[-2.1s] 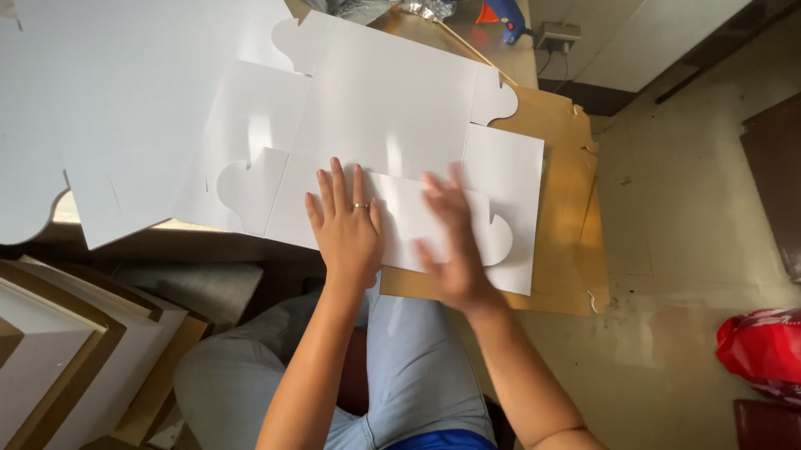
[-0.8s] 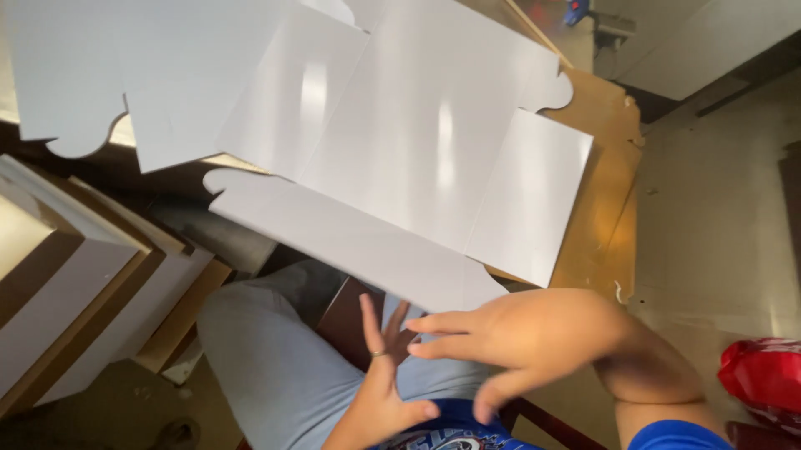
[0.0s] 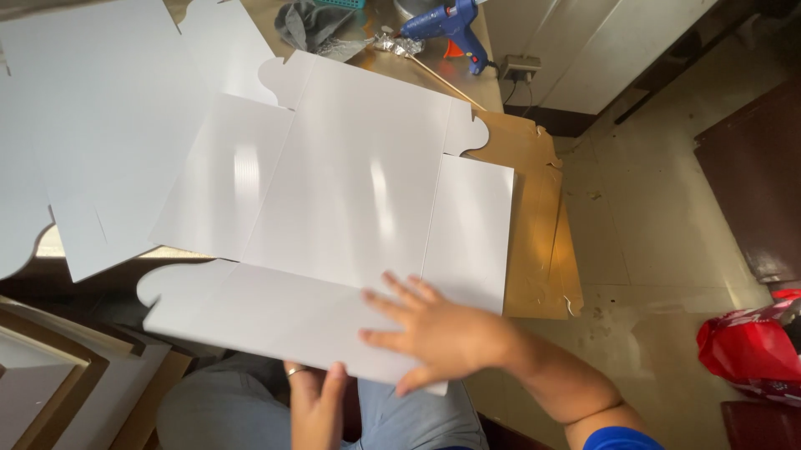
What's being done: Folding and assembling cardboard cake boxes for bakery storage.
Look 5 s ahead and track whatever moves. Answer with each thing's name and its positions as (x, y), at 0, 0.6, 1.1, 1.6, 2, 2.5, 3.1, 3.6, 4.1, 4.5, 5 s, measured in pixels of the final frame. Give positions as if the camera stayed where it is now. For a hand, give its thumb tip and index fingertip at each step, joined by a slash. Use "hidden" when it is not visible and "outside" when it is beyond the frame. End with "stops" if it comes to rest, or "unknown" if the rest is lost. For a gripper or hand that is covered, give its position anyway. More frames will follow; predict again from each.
white cardboard cake box blank: (354, 200) (288, 258) (315, 242) (316, 241) (321, 238) (317, 238) (323, 236) (318, 230) (321, 230) stops
left hand: (331, 359)/(287, 324) (158, 369)/(133, 352) (197, 266)/(165, 215) (394, 247)/(382, 208) (388, 247)/(382, 212) (362, 230)/(353, 205) (374, 232)/(367, 201) (278, 203)/(287, 188) (283, 204)/(290, 189) (286, 205)/(293, 189) (300, 209)/(307, 188)
right hand: (397, 385)/(363, 323) (443, 216)/(475, 182) (456, 221)/(478, 200) (492, 196)/(461, 186) (404, 209)/(403, 174) (347, 246)/(352, 195) (373, 214)/(374, 174) (337, 202)/(357, 163) (349, 195)/(359, 162) (354, 213)/(349, 200) (340, 237)/(342, 193)

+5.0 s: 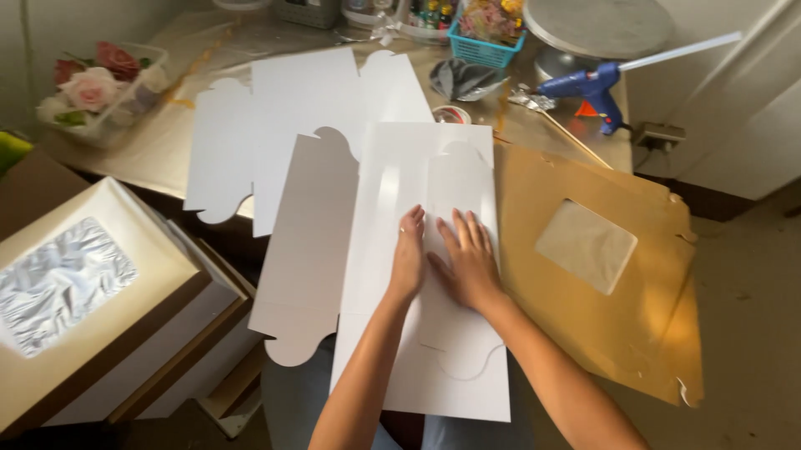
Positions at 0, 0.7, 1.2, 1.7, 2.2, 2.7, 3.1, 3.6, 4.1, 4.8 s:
white cardboard cake box blank: (422, 244) (395, 240) (402, 241) (410, 245) (407, 245) (414, 261) (425, 280) (427, 271) (417, 258) (425, 259)
left hand: (408, 225)/(417, 210) (402, 404)/(409, 356) (400, 364)/(409, 346) (412, 253)/(406, 226) (417, 368)/(408, 357) (452, 309)/(435, 269) (461, 316)/(447, 277) (467, 318)/(453, 278) (468, 306)/(452, 272) (466, 305)/(451, 272)
right hand: (433, 258)/(444, 221) (488, 328)/(462, 279) (492, 289)/(499, 258) (535, 270)/(520, 271) (526, 268)/(516, 269) (425, 179)/(428, 159) (391, 145)/(407, 123) (414, 189)/(422, 166) (420, 262)/(421, 229) (363, 240)/(372, 199)

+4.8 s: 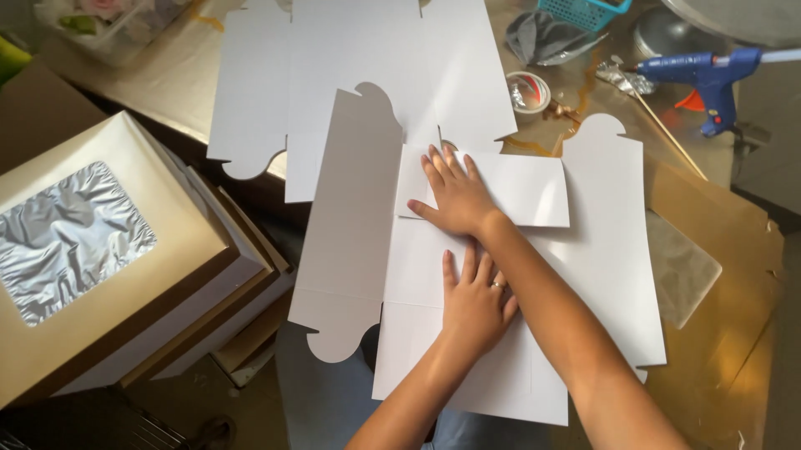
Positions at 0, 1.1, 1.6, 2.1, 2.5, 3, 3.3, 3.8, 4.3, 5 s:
white cardboard cake box blank: (478, 235) (476, 224) (465, 260) (472, 222) (481, 221) (476, 218) (488, 220) (497, 223) (496, 231) (577, 253)
right hand: (410, 201)/(426, 154) (482, 180)/(490, 148) (473, 195)/(480, 163) (482, 182)/(486, 154) (479, 188)/(490, 157) (478, 184)/(490, 153) (470, 197)/(493, 156) (525, 156)/(536, 126) (497, 404)/(467, 326) (550, 427)/(524, 358)

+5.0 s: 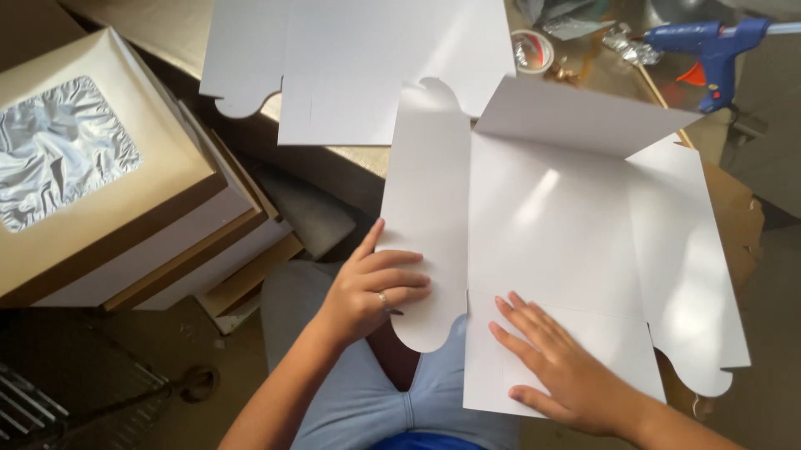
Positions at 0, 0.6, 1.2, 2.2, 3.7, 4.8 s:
white cardboard cake box blank: (553, 225) (549, 217) (544, 220) (563, 292) (536, 259) (499, 170)
left hand: (412, 292)/(422, 290) (399, 294)/(403, 288) (394, 252)/(390, 238) (334, 287)/(315, 253) (317, 352)/(325, 343) (456, 271)/(462, 245)
right hand: (508, 392)/(491, 325) (441, 311)/(437, 285) (423, 256)/(442, 251) (445, 154)/(480, 84) (480, 101)/(462, 93) (531, 276)/(523, 250)

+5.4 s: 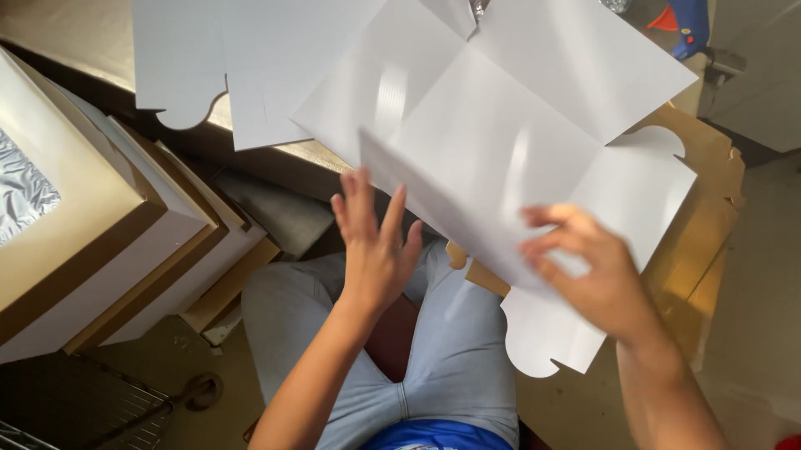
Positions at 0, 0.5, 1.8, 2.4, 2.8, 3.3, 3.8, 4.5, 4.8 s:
white cardboard cake box blank: (488, 162) (490, 165) (388, 130) (391, 126) (392, 124) (393, 127) (412, 146) (427, 151) (420, 152)
left hand: (417, 225)/(404, 186) (510, 255)/(519, 219) (429, 196)/(396, 154) (430, 199)/(400, 156) (431, 199)/(401, 157) (430, 199)/(400, 157) (424, 228)/(407, 176) (421, 247)/(417, 187) (420, 248)/(416, 188)
right hand: (532, 246)/(535, 234) (463, 369)/(460, 316) (487, 289)/(490, 248) (496, 181)/(518, 152) (522, 203)/(543, 178) (467, 210)/(478, 165) (574, 329)/(543, 311) (625, 148)/(639, 131) (578, 199)/(571, 185)

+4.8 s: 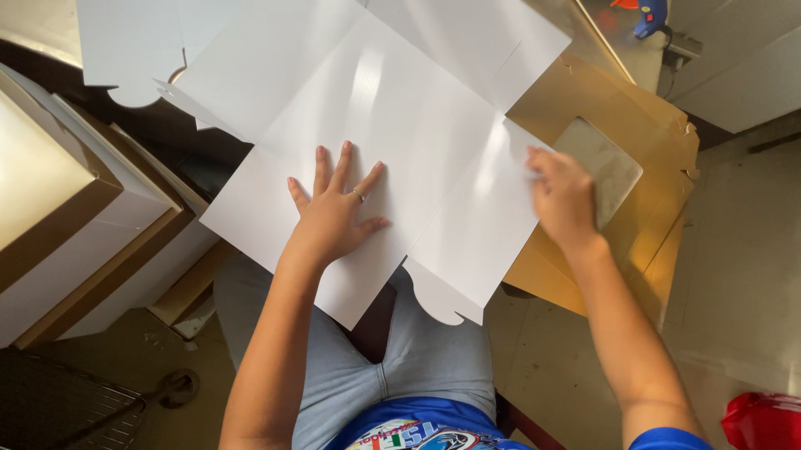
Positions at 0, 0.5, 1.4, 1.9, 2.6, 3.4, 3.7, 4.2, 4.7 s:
white cardboard cake box blank: (384, 131) (384, 137) (389, 154) (389, 153) (365, 152) (351, 149) (349, 151) (355, 156) (357, 156)
left hand: (387, 228)/(382, 168) (375, 231)/(372, 176) (344, 263)/(333, 255) (434, 191)/(414, 167) (399, 247)/(397, 242) (389, 252)/(396, 247) (402, 259)/(398, 258) (436, 271)/(425, 274) (398, 285)/(409, 257)
right hand: (539, 177)/(532, 163) (581, 148)/(577, 140) (485, 342)/(455, 299) (489, 264)/(507, 258) (404, 246)/(416, 225) (497, 214)/(483, 189) (479, 219)/(460, 200) (585, 192)/(508, 200) (565, 188)/(498, 197)

